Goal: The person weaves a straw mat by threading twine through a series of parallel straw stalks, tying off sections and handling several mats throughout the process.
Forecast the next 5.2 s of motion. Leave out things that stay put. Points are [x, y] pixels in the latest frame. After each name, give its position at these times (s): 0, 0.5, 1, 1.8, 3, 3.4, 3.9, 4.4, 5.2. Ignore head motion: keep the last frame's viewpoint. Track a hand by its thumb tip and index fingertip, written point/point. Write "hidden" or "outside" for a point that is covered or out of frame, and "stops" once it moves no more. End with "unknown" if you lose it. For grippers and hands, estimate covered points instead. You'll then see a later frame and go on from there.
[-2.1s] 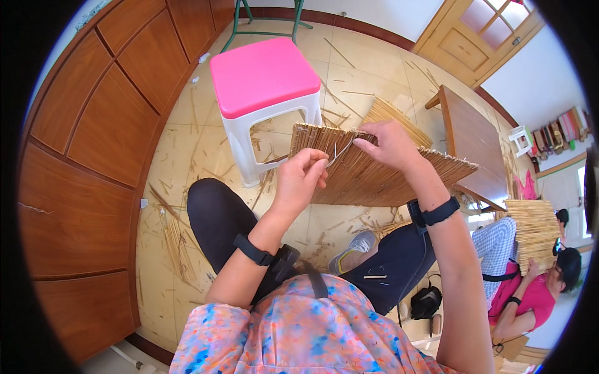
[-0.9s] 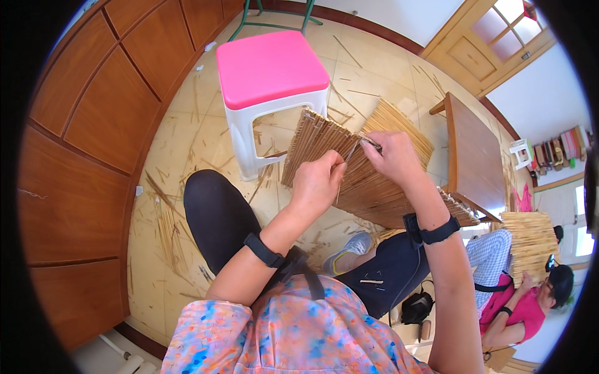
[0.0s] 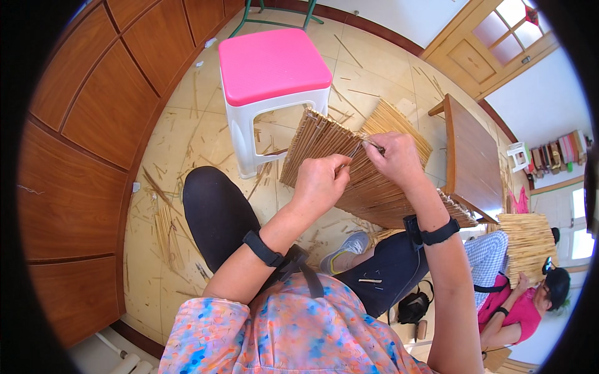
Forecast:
woven straw mat: [363, 180] [363, 179] [363, 181] [352, 186] [362, 200] [363, 203] [371, 212] [379, 227] [406, 234]
thin white twine with needle: [353, 155] [353, 155] [353, 156] [343, 181] [319, 244] [318, 248] [320, 243] [329, 242] [372, 267]
left hand: [346, 168]/[347, 158] [344, 170]/[345, 160] [345, 171]/[345, 162] [335, 195]/[336, 189] [314, 243]/[313, 239] [315, 241]/[315, 242] [321, 234]/[324, 236] [324, 238]/[330, 241] [368, 270]/[367, 270]
right hand: [366, 144]/[373, 148] [367, 145]/[374, 149] [367, 147]/[371, 148] [356, 178]/[361, 171] [345, 234]/[349, 220] [342, 236]/[349, 220] [343, 248]/[345, 225] [344, 252]/[344, 232] [385, 279]/[383, 268]

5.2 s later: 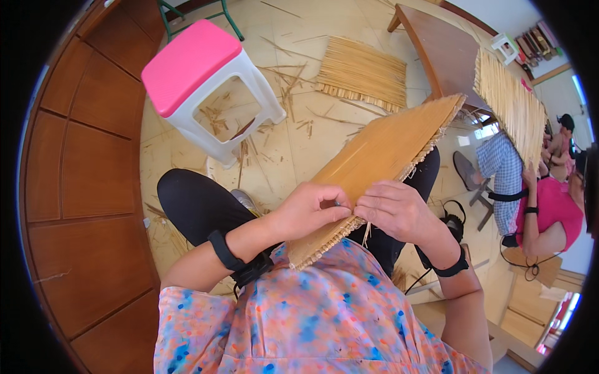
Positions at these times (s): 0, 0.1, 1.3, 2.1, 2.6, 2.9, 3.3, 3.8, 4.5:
woven straw mat: [376, 161] [377, 160] [370, 169] [372, 168] [371, 170] [372, 167] [361, 127] [346, 125] [353, 123]
thin white twine with needle: [351, 209] [353, 209] [338, 201] [343, 210] [347, 219] [341, 206] [288, 160] [254, 139] [258, 143]
left hand: [346, 214]/[347, 214] [348, 215]/[348, 215] [326, 179]/[335, 178] [314, 207]/[334, 198] [318, 221]/[337, 213] [310, 200]/[327, 192] [268, 152]/[280, 146] [236, 144]/[245, 138] [237, 146]/[246, 140]
right hand: [370, 218]/[362, 207] [370, 220]/[363, 208] [372, 229]/[362, 217] [373, 232]/[364, 220] [375, 236]/[368, 225] [371, 229]/[363, 219] [327, 182]/[329, 173] [292, 161]/[294, 155] [303, 169]/[297, 159]

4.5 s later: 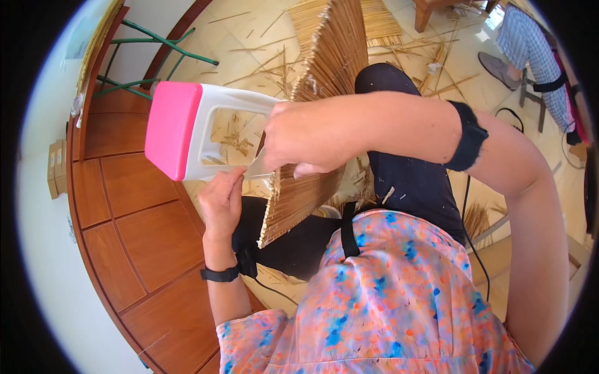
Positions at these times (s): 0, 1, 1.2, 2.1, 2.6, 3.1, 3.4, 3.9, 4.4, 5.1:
woven straw mat: [323, 93] [319, 118] [322, 121] [321, 123] [324, 124] [325, 123] [325, 124] [324, 125] [321, 118] [305, 122]
thin white twine with needle: [255, 165] [302, 190] [309, 192] [317, 196] [321, 198] [323, 198] [324, 199] hidden hidden [283, 170]
left hand: [239, 178]/[241, 169] [286, 205]/[286, 195] [293, 205]/[289, 196] [300, 212]/[300, 198] [304, 210]/[304, 196] [304, 209]/[305, 197] [304, 209]/[305, 196] [302, 217]/[299, 207] [304, 211]/[298, 203] [266, 183]/[275, 171]
right hand: [298, 172]/[287, 165] [353, 184]/[344, 182] [358, 187]/[349, 185] [361, 195]/[349, 192] [362, 196]/[353, 194] [362, 197]/[354, 195] [363, 197]/[353, 195] [361, 196]/[352, 192] [363, 189]/[353, 187] [322, 176]/[307, 174]

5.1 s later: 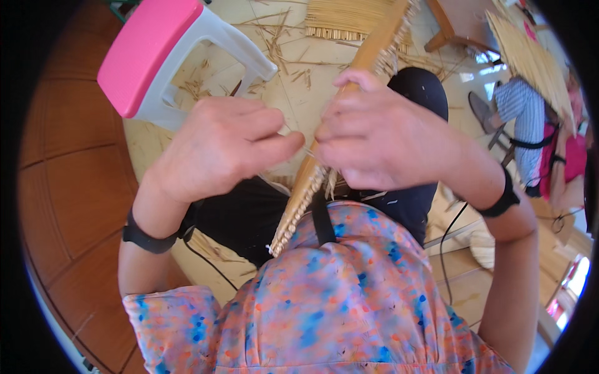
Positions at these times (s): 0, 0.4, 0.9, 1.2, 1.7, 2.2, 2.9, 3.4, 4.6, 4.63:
woven straw mat: [348, 98] [319, 161] [329, 133] [328, 133] [331, 127] [333, 125] [325, 131] [320, 137] [313, 74] [313, 73]
thin white twine with needle: [299, 143] [263, 138] [258, 124] [255, 120] [257, 120] [255, 121] [274, 121] [276, 129] [243, 62] [243, 60]
left hand: [270, 152]/[290, 141] [243, 132]/[258, 129] [250, 124]/[258, 120] [247, 119]/[252, 112] [245, 119]/[252, 114] [244, 120]/[248, 115] [262, 123]/[266, 118] [267, 125]/[265, 123] [252, 76]/[242, 67] [252, 74]/[242, 65]
right hand: [344, 164]/[331, 157] [306, 142]/[306, 134] [294, 129]/[284, 123] [292, 127]/[277, 122] [287, 131]/[278, 120] [284, 130]/[274, 120] [296, 132]/[287, 122] [297, 135]/[292, 124] [253, 51]/[254, 45] [252, 50]/[255, 44]

